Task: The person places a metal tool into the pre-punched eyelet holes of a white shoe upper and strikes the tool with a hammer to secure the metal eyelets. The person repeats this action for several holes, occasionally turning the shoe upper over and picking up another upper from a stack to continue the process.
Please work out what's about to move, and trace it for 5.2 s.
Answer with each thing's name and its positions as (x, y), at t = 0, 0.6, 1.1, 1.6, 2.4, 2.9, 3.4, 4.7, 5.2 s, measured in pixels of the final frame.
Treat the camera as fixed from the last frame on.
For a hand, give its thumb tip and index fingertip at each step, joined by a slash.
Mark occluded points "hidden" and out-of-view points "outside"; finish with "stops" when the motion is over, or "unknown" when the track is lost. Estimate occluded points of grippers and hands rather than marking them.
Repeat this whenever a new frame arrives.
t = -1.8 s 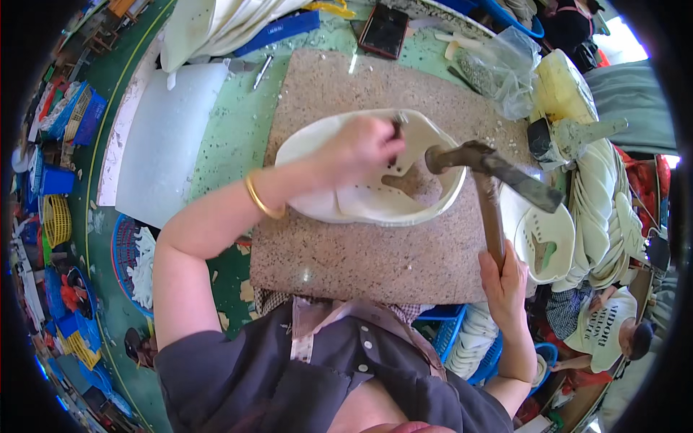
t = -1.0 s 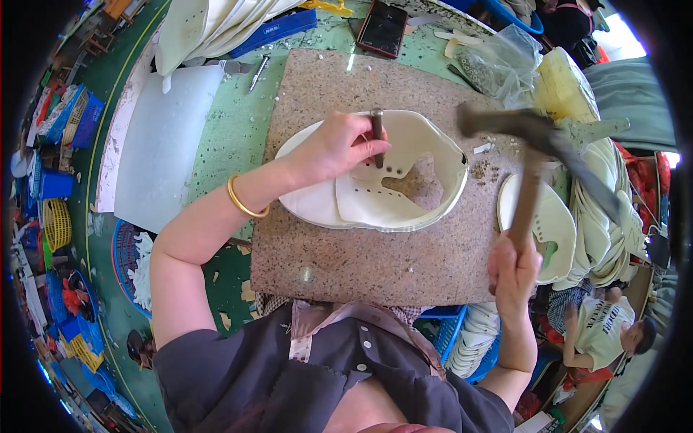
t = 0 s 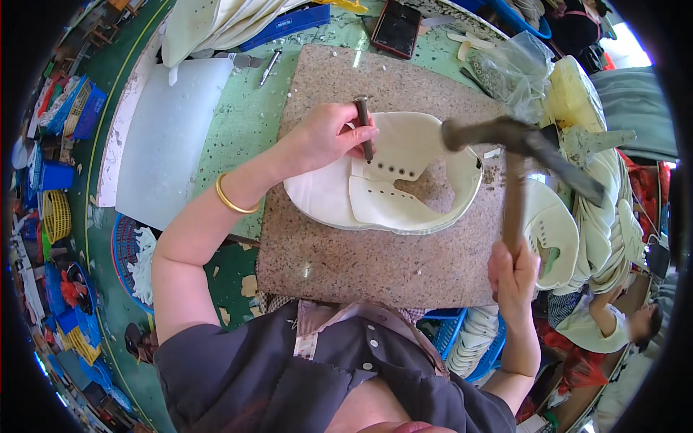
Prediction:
hammer with wooden handle: (515, 173) (485, 214) (436, 253) (559, 248) (494, 220) (479, 219) (469, 213) (616, 213) (554, 158)
metal eyelet punch: (365, 129) (365, 130) (405, 167) (429, 189) (385, 162) (391, 166) (394, 190) (214, 13) (406, 190)
white shoe upper: (383, 174) (383, 174) (378, 182) (552, 211) stops
white shoe upper: (192, 27) (192, 27) (192, 27) (192, 27) (192, 27) (192, 27) (192, 27) (187, 13) (365, 155)
left hand: (371, 133)/(369, 137) (372, 140)/(367, 139) (414, 177)/(410, 176) (426, 202)/(419, 189) (391, 171)/(388, 167) (393, 177)/(385, 168) (387, 192)/(378, 183) (236, 2)/(229, 9) (418, 194)/(414, 188)
right hand: (492, 246)/(495, 252) (479, 279)/(491, 282) (437, 306)/(450, 306) (502, 290)/(505, 291) (480, 287)/(491, 289) (477, 285)/(488, 288) (478, 276)/(489, 280) (590, 257)/(596, 251) (528, 225)/(525, 219)

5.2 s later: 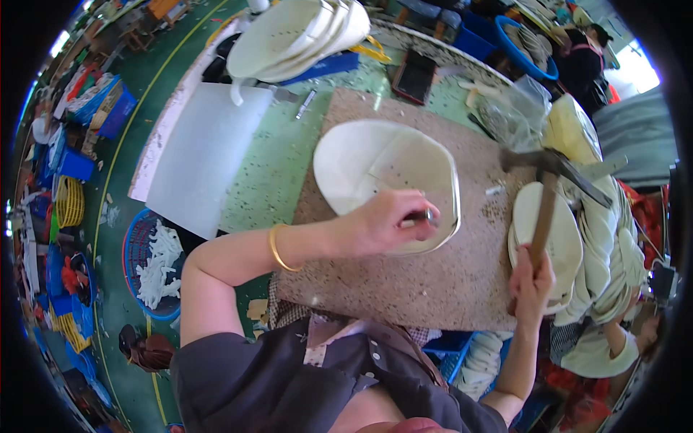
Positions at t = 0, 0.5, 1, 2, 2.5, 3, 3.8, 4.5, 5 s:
hammer with wooden handle: (548, 193) (518, 211) (517, 218) (532, 215) (591, 216) (504, 206) (530, 277) (506, 288) (506, 288)
metal eyelet punch: (419, 216) (431, 173) (426, 171) (435, 179) (441, 185) (419, 164) (427, 191) (400, 189) (377, 188)
white shoe upper: (388, 184) (398, 191) (400, 189) (400, 189) (400, 189) (400, 189) (399, 190) (377, 230) (353, 241)
left hand: (429, 220)/(426, 215) (435, 180)/(434, 178) (430, 180)/(429, 178) (431, 193)/(433, 185) (435, 197)/(435, 187) (425, 172)/(422, 170) (426, 198)/(433, 188) (410, 229)/(419, 210) (402, 235)/(398, 223)
right hand: (524, 253)/(522, 248) (492, 272)/(491, 274) (489, 277)/(489, 278) (498, 275)/(500, 274) (522, 272)/(524, 272) (487, 267)/(493, 275) (507, 313)/(510, 317) (458, 261)/(470, 248) (416, 234)/(423, 222)

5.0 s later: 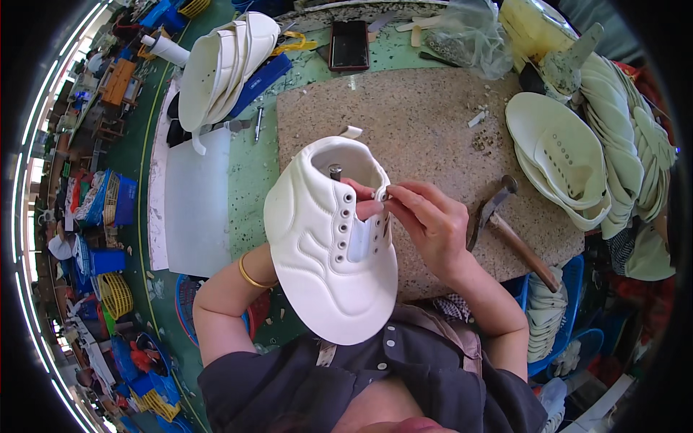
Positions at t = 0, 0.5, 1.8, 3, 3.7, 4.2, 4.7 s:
metal eyelet punch: (336, 175) (338, 180) (343, 167) (364, 187) hidden hidden hidden
white shoe upper: (332, 238) (336, 240) (341, 241) (340, 257) (428, 214) (400, 227) (377, 225)
left hand: (381, 211)/(375, 199) (380, 210)/(376, 209) (387, 197)/(383, 191) (378, 219)/(386, 209) (433, 212)/(439, 196) (403, 228)/(402, 220) (366, 224)/(371, 214)
right hand: (397, 204)/(396, 189) (416, 181)/(404, 180) (490, 150)/(490, 145) (406, 219)/(406, 204) (457, 189)/(456, 180) (474, 202)/(472, 189) (425, 250)/(420, 219)

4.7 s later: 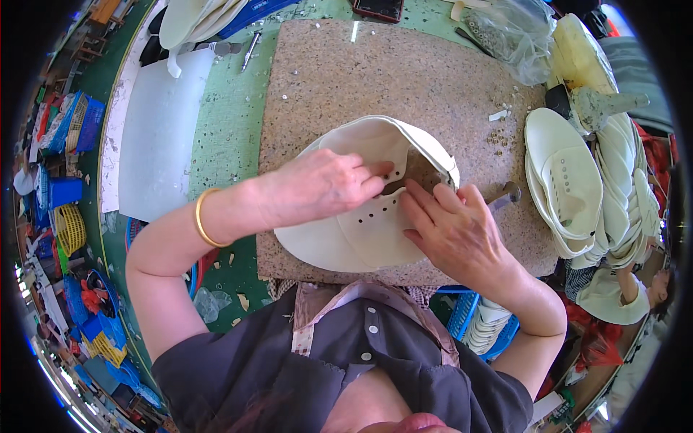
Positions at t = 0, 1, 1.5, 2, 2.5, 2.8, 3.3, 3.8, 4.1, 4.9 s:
hammer with wooden handle: (493, 216) (493, 216) (493, 216) (493, 216) (581, 207) (501, 183) (508, 185) (634, 266) (503, 162) (650, 216)
metal eyelet punch: hidden (386, 138) (393, 133) (391, 135) (408, 142) (408, 134) (366, 126) (393, 143) (350, 128) (355, 138)
white shoe upper: (368, 196) (362, 178) stops
left hand: (355, 192)/(362, 182) (396, 145)/(395, 147) (400, 146)/(398, 138) (397, 152)/(398, 143) (410, 160)/(404, 148) (406, 144)/(397, 135) (376, 133)/(376, 132) (388, 163)/(383, 153) (362, 140)/(361, 137) (360, 156)/(356, 149)
right hand: (415, 235)/(417, 201) (412, 223)/(414, 190) (416, 221)/(416, 194) (451, 228)/(448, 214) (547, 251)/(543, 250) (495, 230)/(504, 233) (491, 231)/(501, 233) (531, 250)/(532, 238) (480, 215)/(492, 216) (522, 225)/(513, 215)

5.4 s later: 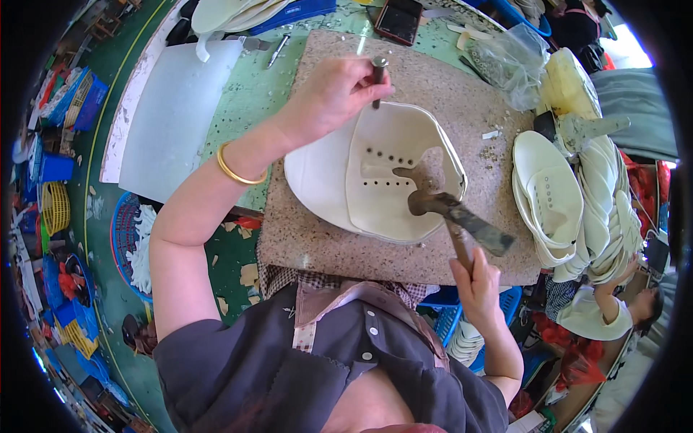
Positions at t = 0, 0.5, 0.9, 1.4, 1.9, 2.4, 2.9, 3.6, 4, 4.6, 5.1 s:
hammer with wooden handle: (457, 229) (447, 235) (516, 220) (489, 212) (481, 212) (475, 212) (531, 212) (458, 200) (517, 206) (499, 190) (530, 212)
metal eyelet punch: (378, 81) (401, 153) (415, 164) (391, 151) (393, 152) (401, 173) (398, 171) (357, 125) (409, 25) outside (362, 110)
white shoe upper: (376, 173) (376, 172) (377, 171) (377, 171) (377, 171) (377, 171) (377, 171) (377, 171) (427, 72) (446, 55) (446, 55)
white shoe upper: (224, 14) (224, 14) (224, 14) (224, 14) (224, 14) (224, 14) (224, 14) (224, 14) (224, 14) outside (378, 168)
left hand: (390, 99)/(380, 97) (410, 158)/(406, 161) (417, 178)/(412, 169) (401, 157)/(394, 161) (397, 166)/(388, 163) (399, 174)/(392, 164) (391, 178)/(382, 169) (369, 142)/(362, 133) (425, 27)/(410, 29) outside (373, 94)/(366, 91)
right hand: (454, 261)/(466, 263) (443, 267)/(453, 251) (495, 259)/(496, 260) (475, 252)/(487, 256) (472, 253)/(483, 248) (479, 249)/(487, 247) (478, 242)/(481, 234) (460, 242)/(466, 245) (497, 234)/(493, 249) (485, 219)/(484, 235) (506, 242)/(498, 255)

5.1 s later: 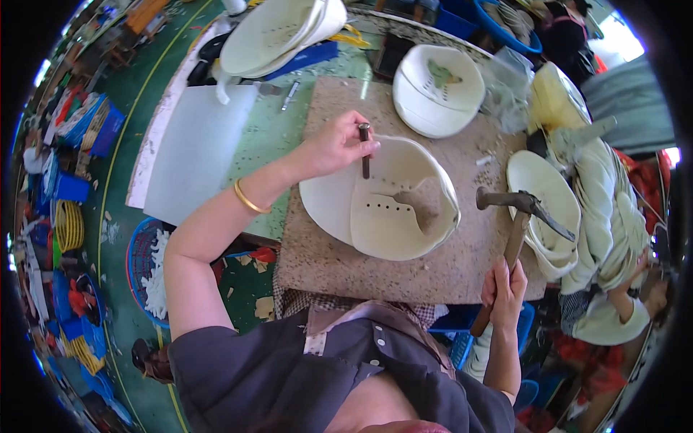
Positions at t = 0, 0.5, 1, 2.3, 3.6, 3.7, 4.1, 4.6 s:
hammer with wooden handle: (520, 227) (519, 233) (573, 211) (473, 197) (475, 239) (459, 257) (451, 261) (582, 245)
metal eyelet punch: (365, 149) (406, 167) (421, 179) (410, 176) (376, 149) (394, 169) (403, 191) (411, 191)
left hand: (374, 135)/(368, 132) (414, 175)/(411, 173) (422, 192)/(417, 184) (407, 181)/(402, 172) (388, 156)/(386, 161) (403, 180)/(402, 185) (409, 197)/(406, 198) (417, 201)/(412, 199)
right hand: (503, 259)/(497, 272) (499, 266)/(494, 274) (526, 247)/(518, 253) (478, 227)/(486, 228) (469, 274)/(475, 272) (457, 287)/(465, 289) (452, 294)/(460, 290) (535, 276)/(520, 276)

